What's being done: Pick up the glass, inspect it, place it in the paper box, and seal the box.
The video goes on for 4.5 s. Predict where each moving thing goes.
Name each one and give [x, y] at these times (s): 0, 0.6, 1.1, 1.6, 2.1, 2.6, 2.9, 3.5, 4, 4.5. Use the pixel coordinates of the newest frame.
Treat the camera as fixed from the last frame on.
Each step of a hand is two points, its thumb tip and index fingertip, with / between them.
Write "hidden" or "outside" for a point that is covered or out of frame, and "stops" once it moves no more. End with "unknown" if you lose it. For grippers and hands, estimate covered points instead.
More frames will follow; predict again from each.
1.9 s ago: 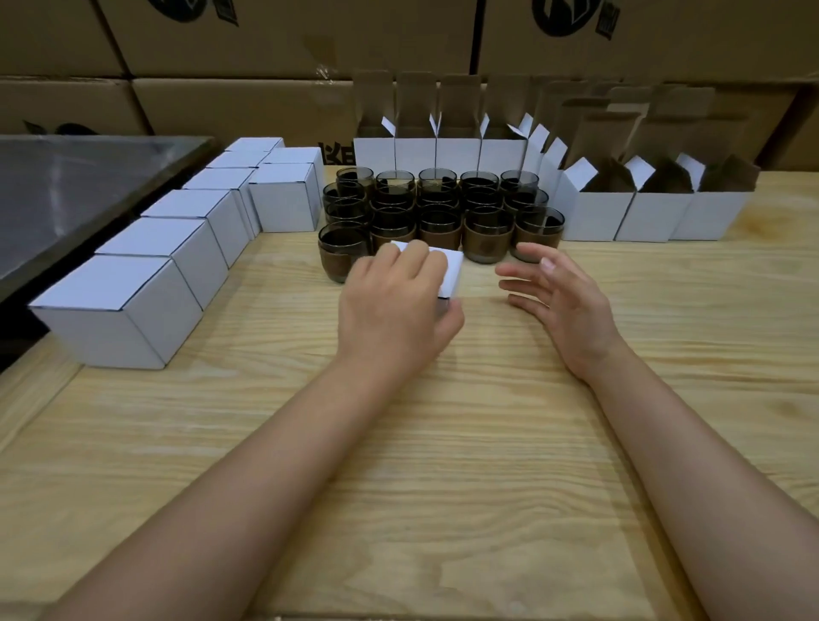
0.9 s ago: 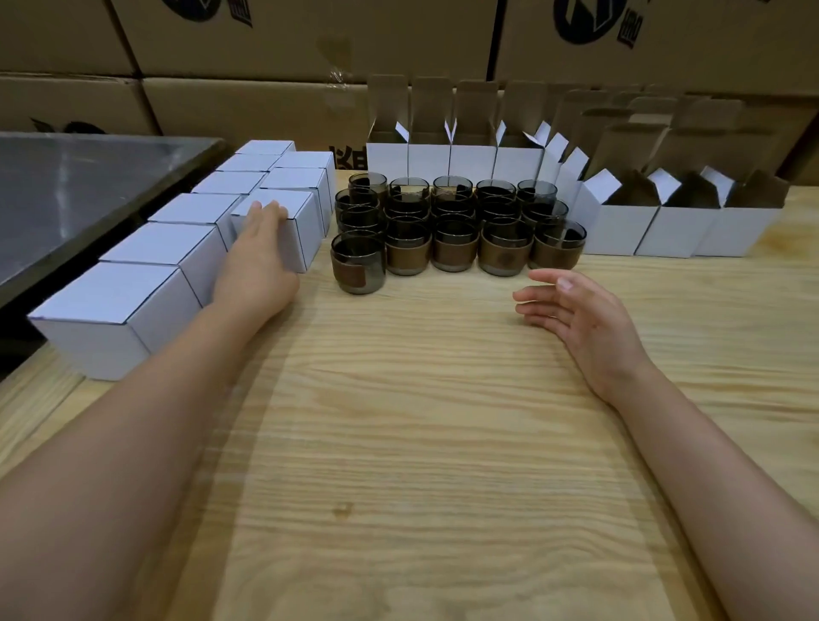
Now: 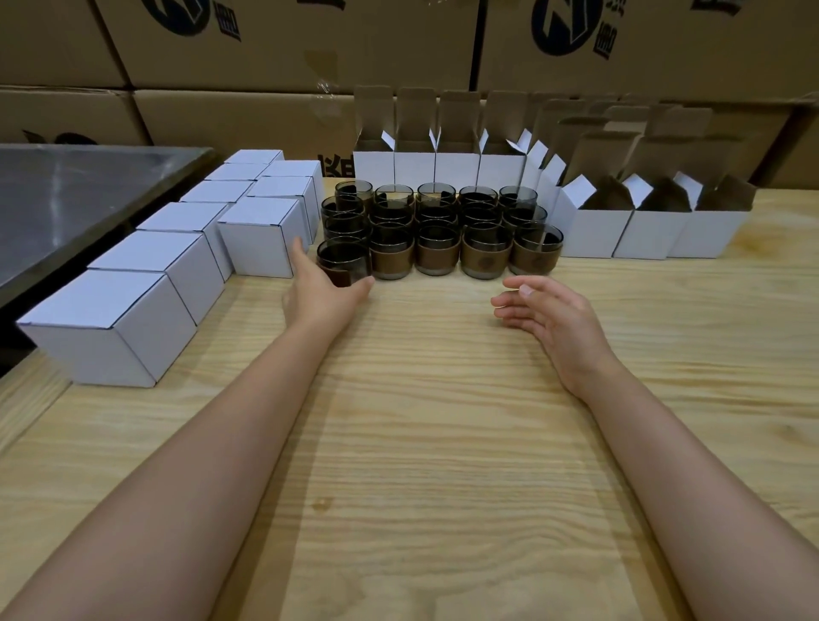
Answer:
smoked glass with brown sleeve: [343, 262] [423, 297] [464, 301] [471, 298] [481, 302] [493, 307] [484, 304] [458, 289] [473, 292] [491, 304]
left hand: [373, 274]/[296, 235] [458, 310]/[400, 284] [500, 328]/[450, 281] [496, 337]/[459, 268] [490, 327]/[464, 270] [500, 330]/[475, 279] [502, 332]/[475, 273] [489, 323]/[442, 270] [497, 329]/[458, 266] [486, 324]/[475, 268]
right hand: [520, 291]/[502, 284] [500, 300]/[487, 293] [493, 305]/[482, 269] [487, 323]/[489, 279] [467, 328]/[496, 280] [475, 273]/[508, 285] [508, 265]/[505, 282] [475, 299]/[472, 252] [498, 270]/[488, 271] [461, 288]/[498, 278]

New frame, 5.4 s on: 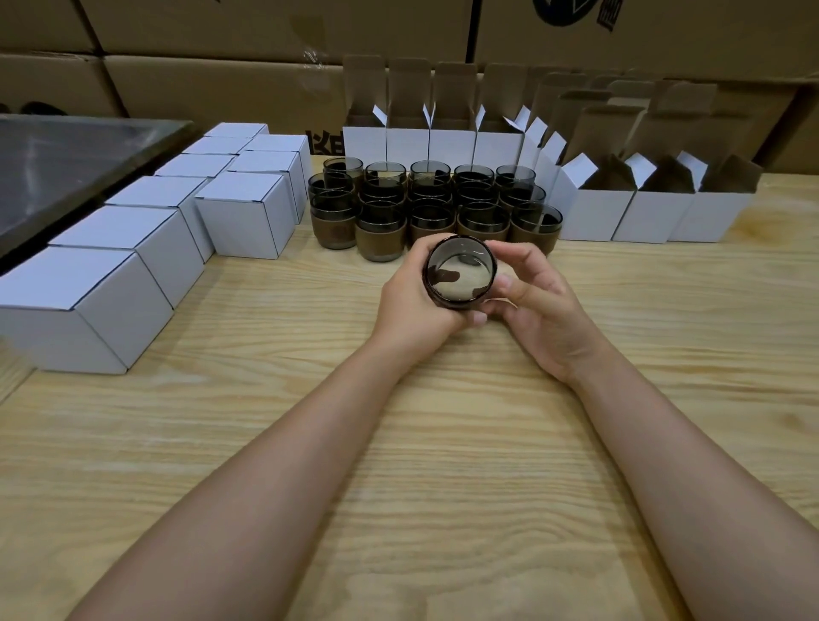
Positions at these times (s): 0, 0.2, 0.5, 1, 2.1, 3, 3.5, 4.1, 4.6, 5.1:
smoked glass with brown sleeve: [459, 271] [462, 271] [477, 270] [482, 280] [486, 277] [482, 277] [483, 273] [479, 276] [470, 272] [474, 265]
left hand: [486, 321]/[460, 243] [492, 319]/[464, 242] [503, 304]/[457, 214] [478, 255]/[473, 274] [447, 245]/[481, 276] [442, 246]/[481, 278] [439, 247]/[482, 274] [441, 251]/[483, 275] [433, 255]/[457, 281] [432, 244]/[478, 260]
right hand: [487, 280]/[482, 249] [487, 285]/[481, 239] [505, 253]/[487, 233] [511, 237]/[475, 269] [459, 295]/[468, 252] [498, 247]/[472, 251] [453, 285]/[473, 246] [509, 233]/[468, 253] [518, 237]/[467, 236] [508, 260]/[486, 219]

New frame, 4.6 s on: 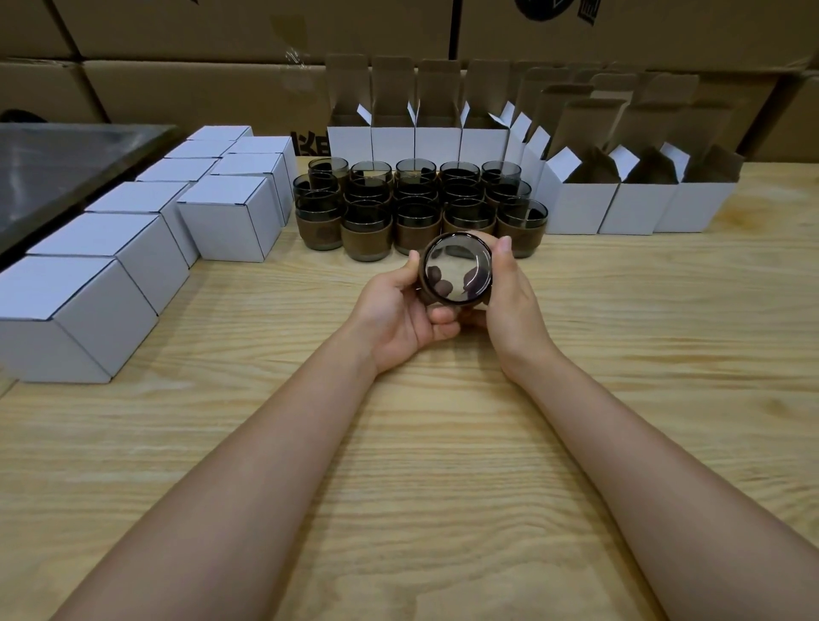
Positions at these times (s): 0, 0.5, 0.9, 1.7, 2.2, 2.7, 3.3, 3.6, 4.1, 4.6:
smoked glass with brown sleeve: [456, 269] [459, 261] [453, 261] [445, 243] [436, 247] [448, 256] [447, 252] [448, 253] [454, 249] [444, 252]
left hand: [418, 253]/[442, 279] [417, 241]/[464, 256] [428, 233]/[469, 250] [417, 215]/[439, 205] [410, 221]/[442, 227] [447, 236]/[441, 231] [422, 224]/[455, 243] [428, 235]/[450, 243] [418, 225]/[455, 238] [429, 232]/[453, 244]
right hand: [501, 232]/[451, 233] [491, 255]/[469, 215] [477, 264]/[459, 212] [431, 266]/[467, 248] [449, 265]/[437, 258] [434, 256]/[460, 256] [475, 243]/[428, 256] [462, 247]/[479, 244] [478, 241]/[465, 247] [460, 241]/[467, 245]

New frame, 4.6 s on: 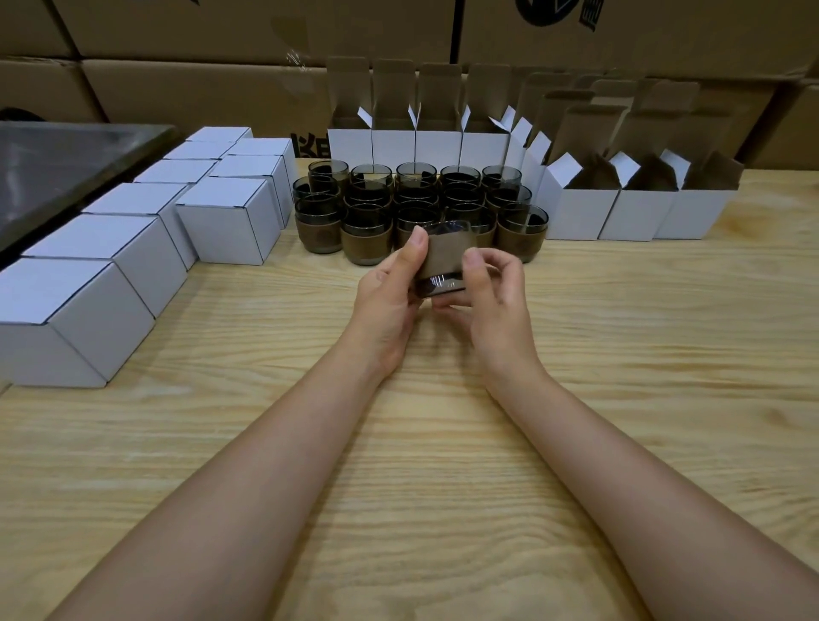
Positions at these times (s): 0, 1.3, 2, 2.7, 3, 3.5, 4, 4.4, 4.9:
smoked glass with brown sleeve: [445, 259] [462, 258] [465, 251] [459, 253] [460, 252] [455, 259] [458, 259] [463, 261] [452, 270]
left hand: [430, 238]/[453, 250] [452, 264]/[433, 232] [476, 293]/[447, 239] [481, 297]/[437, 217] [474, 288]/[434, 227] [484, 295]/[438, 219] [478, 286]/[441, 233] [482, 298]/[445, 229] [476, 313]/[440, 236]
right hand: [461, 248]/[468, 251] [456, 255]/[450, 249] [489, 245]/[455, 244] [469, 250]/[464, 250] [487, 246]/[448, 250] [478, 247]/[467, 247] [488, 244]/[454, 246] [501, 235]/[453, 240] [481, 276]/[456, 235]

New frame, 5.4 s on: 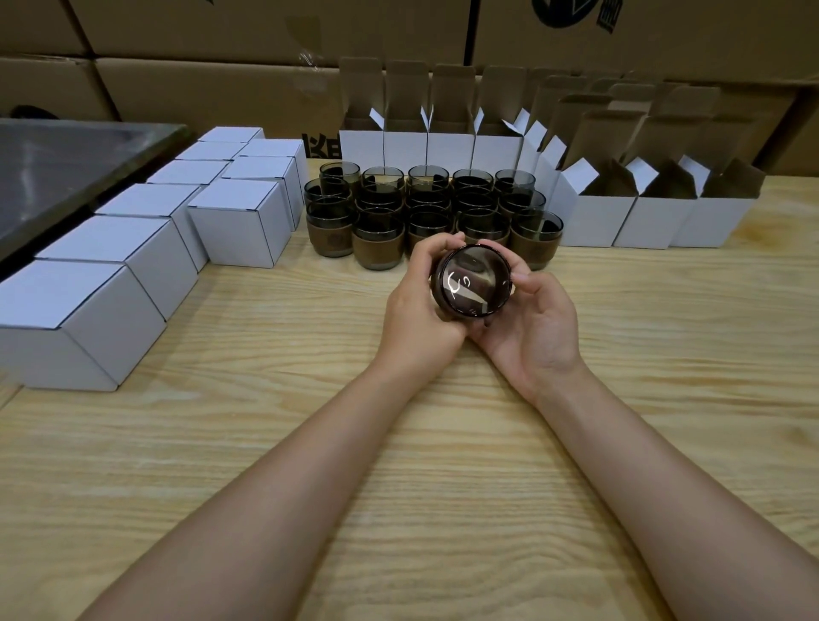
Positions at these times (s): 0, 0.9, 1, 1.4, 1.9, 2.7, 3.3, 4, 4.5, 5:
smoked glass with brown sleeve: [471, 282] [465, 273] [460, 277] [462, 277] [474, 273] [455, 277] [454, 282] [409, 274] [390, 272] [385, 278]
open white paper box: [592, 210] [592, 210] [592, 210] [592, 210] [592, 210] [592, 210] [592, 210] [592, 210] [589, 208] [627, 253]
left hand: [484, 324]/[462, 243] [499, 323]/[445, 249] [496, 323]/[443, 254] [498, 324]/[440, 255] [496, 322]/[452, 251] [484, 322]/[441, 251] [476, 309]/[431, 254] [429, 296]/[369, 244] [414, 291]/[340, 233] [447, 258]/[418, 211]
right hand: [503, 278]/[477, 246] [499, 257]/[462, 263] [492, 262]/[469, 254] [491, 263]/[477, 255] [503, 254]/[465, 260] [479, 262]/[475, 253] [494, 271]/[469, 292] [601, 212]/[607, 177] [595, 213]/[603, 174] [625, 242]/[630, 228]

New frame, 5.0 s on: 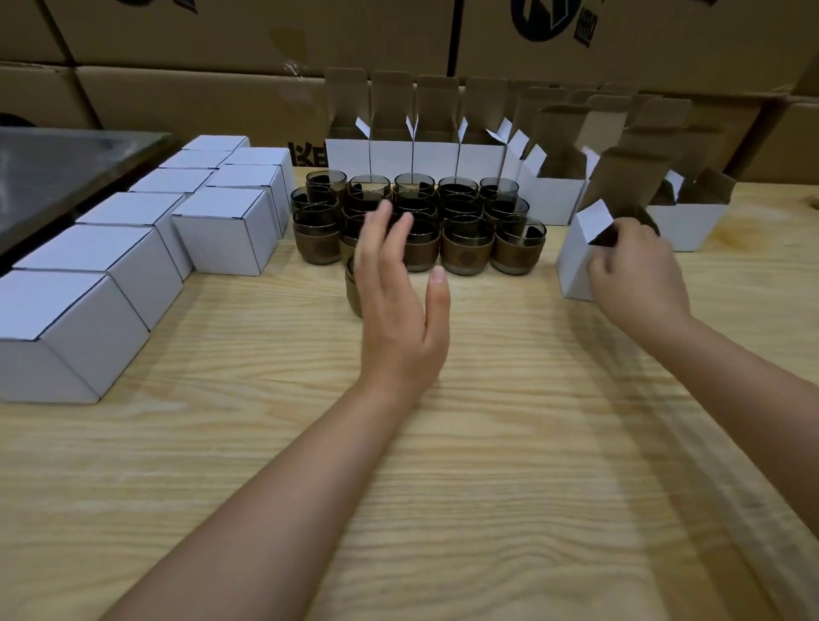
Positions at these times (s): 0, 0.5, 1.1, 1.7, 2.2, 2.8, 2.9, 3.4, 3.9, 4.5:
smoked glass with brown sleeve: [370, 284] [370, 284] [370, 284] [370, 284] [370, 284] [370, 284] [370, 284] [375, 209] [489, 261] [480, 293]
open white paper box: [607, 257] [480, 312] [490, 321] [500, 324] [504, 330] [494, 332] [493, 332] [498, 331] [488, 316] [491, 316]
left hand: [433, 264]/[404, 218] [453, 269]/[467, 235] [419, 283]/[432, 262] [483, 301]/[465, 256] [508, 323]/[459, 253] [482, 328]/[455, 287] [479, 329]/[455, 287] [501, 324]/[453, 257] [490, 312]/[434, 246] [490, 321]/[438, 246]
right hand: [605, 247]/[610, 233] [457, 292]/[456, 281] [536, 295]/[514, 242] [570, 293]/[522, 247] [565, 194]/[549, 158] [357, 292]/[364, 252] [360, 288]/[360, 249] [361, 194]/[364, 192] [464, 261]/[497, 276] [458, 286]/[492, 293]

